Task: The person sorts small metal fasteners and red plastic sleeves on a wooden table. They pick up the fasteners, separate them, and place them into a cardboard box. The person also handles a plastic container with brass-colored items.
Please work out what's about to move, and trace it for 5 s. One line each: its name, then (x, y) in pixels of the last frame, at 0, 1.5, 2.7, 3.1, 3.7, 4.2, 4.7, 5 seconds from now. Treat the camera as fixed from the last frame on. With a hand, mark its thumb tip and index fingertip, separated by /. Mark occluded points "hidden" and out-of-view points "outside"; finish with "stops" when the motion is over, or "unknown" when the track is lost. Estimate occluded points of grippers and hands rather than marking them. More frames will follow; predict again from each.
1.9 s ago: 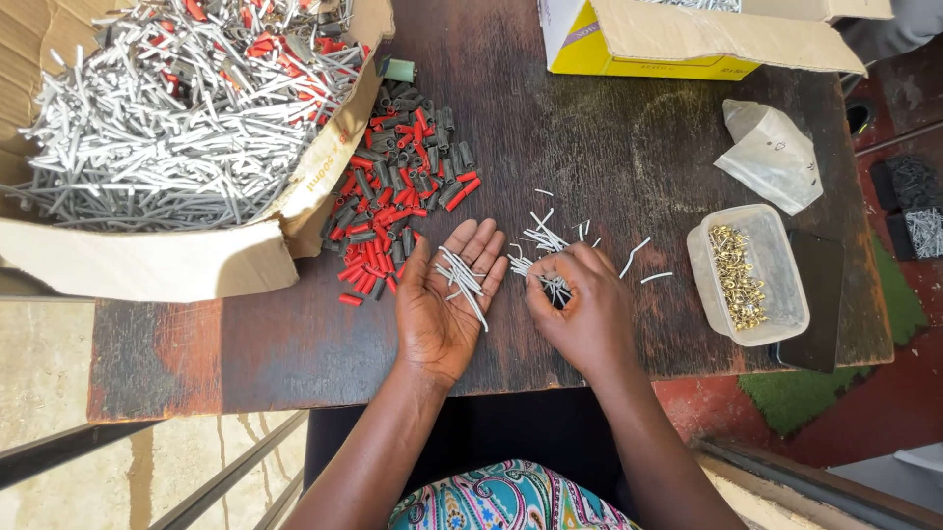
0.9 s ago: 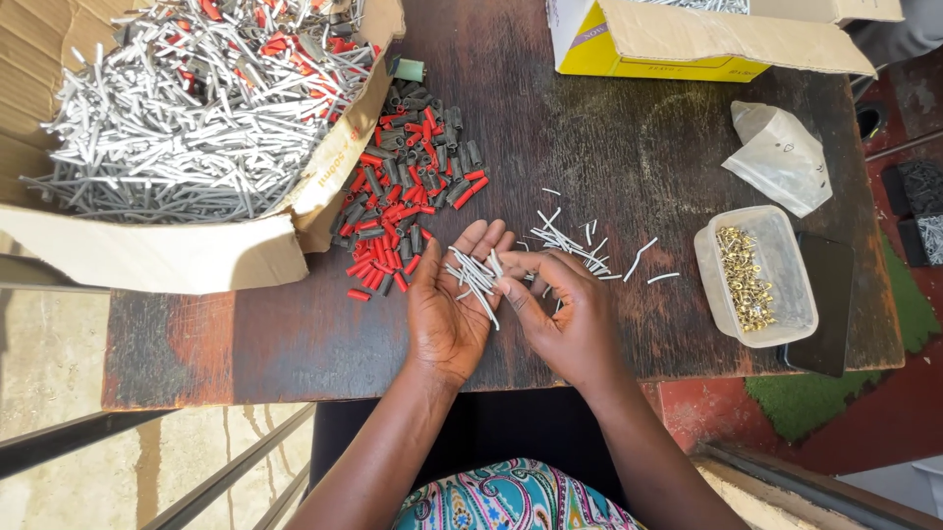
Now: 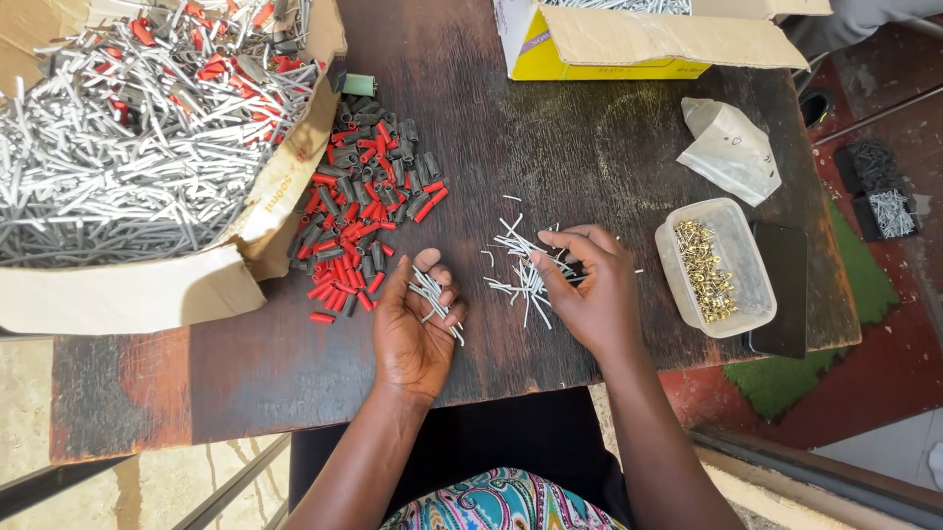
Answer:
right hand: (536, 257)/(538, 237) (531, 274)/(529, 262) (482, 271)/(477, 257) (474, 313)/(474, 300) (466, 305)/(472, 293) (469, 317)/(474, 311) (474, 323)/(476, 314) (466, 340)/(475, 335)

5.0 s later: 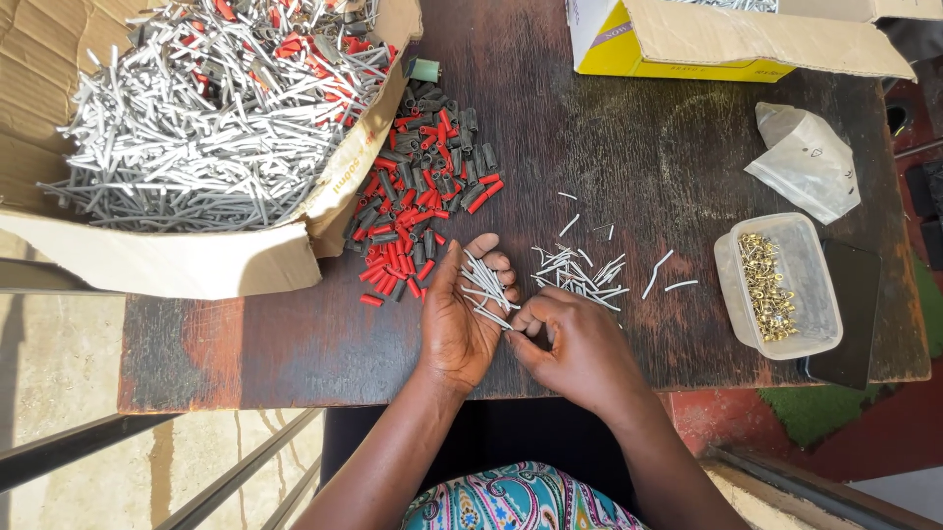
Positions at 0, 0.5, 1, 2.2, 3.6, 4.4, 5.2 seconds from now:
bunch of grey wire pieces: (488, 287) (478, 282) (477, 294) (515, 308) (474, 318) (486, 327) (480, 326)
short curved grey wire piece: (681, 284) (681, 284) (681, 284) (681, 284) (681, 284) (660, 310) hidden
left hand: (455, 245)/(494, 239) (450, 246)/(491, 241) (457, 250)/(486, 255) (487, 261)/(524, 246) (442, 286)/(472, 264) (464, 291)/(486, 282) (466, 289)/(486, 271)
right hand: (512, 338)/(521, 334) (504, 324)/(500, 303) (682, 300)/(650, 268) (679, 253)/(666, 248) (489, 378)/(494, 347) (671, 323)/(667, 310) (533, 342)/(529, 324)

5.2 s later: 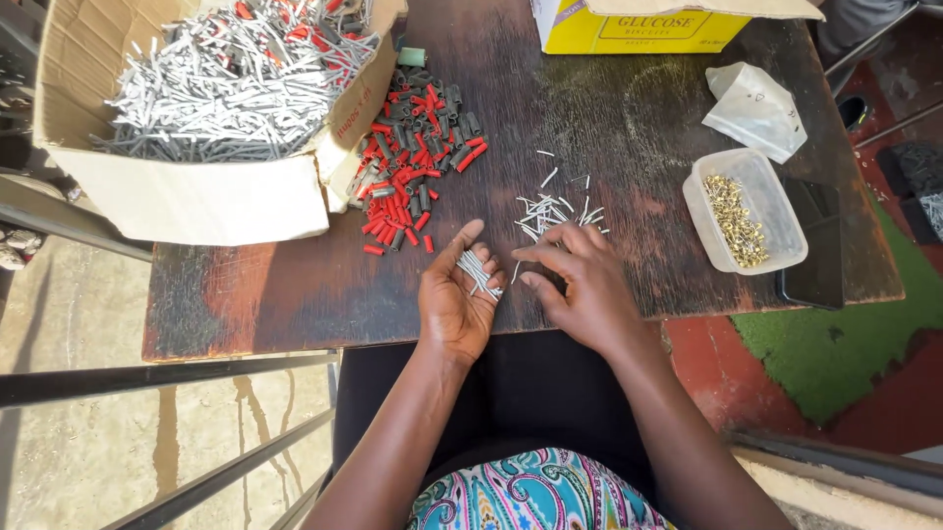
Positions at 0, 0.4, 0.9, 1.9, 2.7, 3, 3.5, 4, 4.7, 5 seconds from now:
bunch of grey wire pieces: (477, 274) (469, 279) (470, 286) (490, 283) (498, 280) (512, 234) hidden hidden hidden hidden
left hand: (462, 239)/(479, 224) (437, 245)/(469, 227) (444, 255)/(464, 247) (473, 253)/(493, 227) (475, 254)/(496, 238) (504, 194)/(512, 194) outside outside (548, 241)/(544, 211) (556, 239)/(540, 220)
right hand: (525, 275)/(520, 260) (514, 247)/(517, 250) (583, 255)/(587, 234) (583, 242)/(588, 239) (627, 252)/(620, 238) (648, 239)/(642, 230) (612, 232)/(611, 245) (615, 231)/(606, 240) (644, 208)/(642, 187) (606, 235)/(607, 224)

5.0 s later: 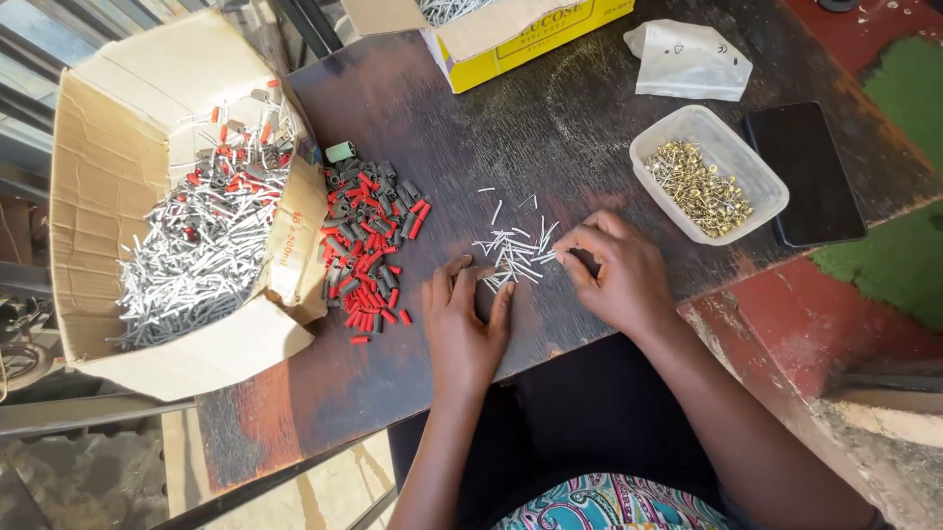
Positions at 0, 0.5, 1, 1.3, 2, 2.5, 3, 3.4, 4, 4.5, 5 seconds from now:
small bunch of grey wire pieces: hidden hidden (444, 286) (443, 311) hidden hidden (459, 339) (492, 327) hidden hidden (436, 317)
small bunch of grey wire pieces: hidden hidden hidden (582, 234) (586, 260) (575, 277) (570, 294) (519, 320) hidden hidden (561, 278)
left hand: (511, 286)/(489, 275) (487, 282)/(482, 288) (440, 296)/(434, 271) (444, 327)/(452, 295) (496, 296)/(475, 280) (479, 329)/(464, 294) (457, 312)/(459, 307) (461, 317)/(483, 286) (469, 313)/(461, 278) (469, 295)/(467, 295) (439, 304)/(428, 290)
right hand: (566, 259)/(562, 249) (567, 269)/(566, 262) (562, 275)/(561, 271) (592, 242)/(589, 233) (567, 269)/(565, 262) (562, 284)/(547, 264) (567, 273)/(541, 265) (556, 283)/(491, 270) (537, 278)/(536, 259) (552, 257)/(551, 256) (541, 297)/(540, 279)

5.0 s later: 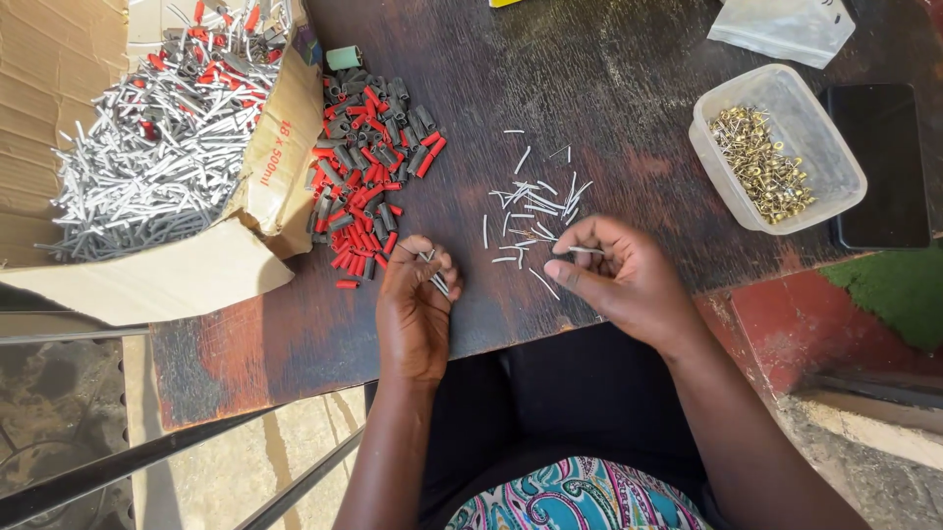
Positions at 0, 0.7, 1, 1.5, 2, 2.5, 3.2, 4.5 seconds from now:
small bunch of grey wire pieces: (435, 277) (445, 252) (449, 287) (449, 291) (484, 271) (490, 275) (495, 279) (486, 280)
small bunch of grey wire pieces: (585, 252) (605, 228) (602, 223) (598, 215) (623, 236) (632, 248) (636, 249) (620, 243)
left hand: (439, 262)/(429, 245) (466, 238)/(471, 242) (443, 257)/(446, 245) (461, 264)/(463, 259) (511, 273)/(509, 264) (509, 280)/(505, 269) (513, 280)/(507, 277) (512, 272)/(500, 272)
right hand: (559, 270)/(560, 250) (600, 234)/(585, 218) (537, 246)/(536, 229) (559, 216)/(555, 208) (597, 234)/(584, 228) (600, 258)/(591, 247) (596, 271)/(595, 238) (582, 242)/(573, 227)

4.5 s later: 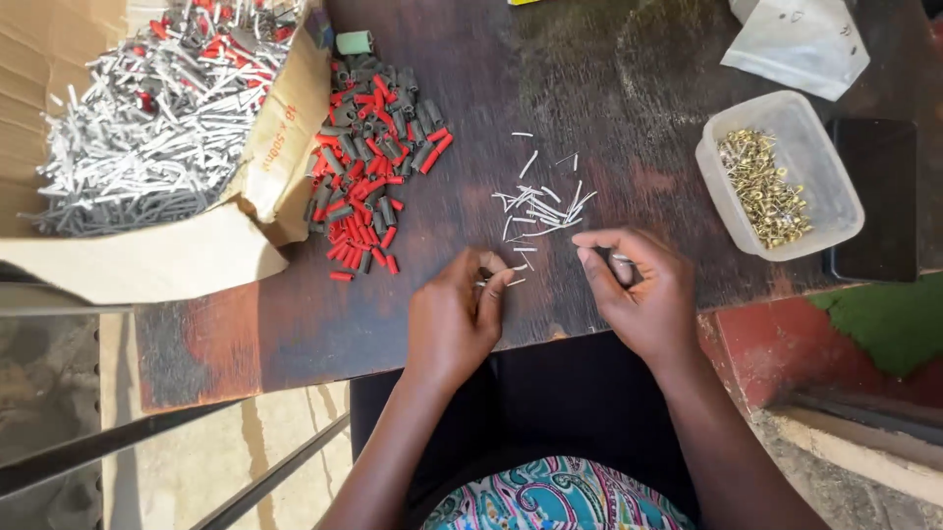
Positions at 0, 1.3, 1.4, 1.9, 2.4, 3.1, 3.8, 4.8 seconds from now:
small bunch of grey wire pieces: (485, 284) (440, 312) (442, 316) (448, 296) (454, 275) (466, 309) hidden (426, 271)
small bunch of grey wire pieces: (620, 259) (532, 275) (556, 251) (574, 267) (581, 273) (585, 259) (588, 245) (549, 247)
left hand: (511, 278)/(499, 277) (423, 278)/(435, 276) (430, 282)/(440, 277) (517, 268)/(518, 251) (492, 260)/(492, 256) (463, 274)/(475, 247) (509, 240)/(498, 236) (428, 234)/(433, 218)
right hand: (583, 254)/(576, 239) (510, 282)/(509, 278) (539, 258)/(535, 256) (531, 273)/(527, 259) (545, 266)/(544, 253) (584, 216)/(579, 206) (551, 241)/(553, 231) (524, 257)/(524, 252)

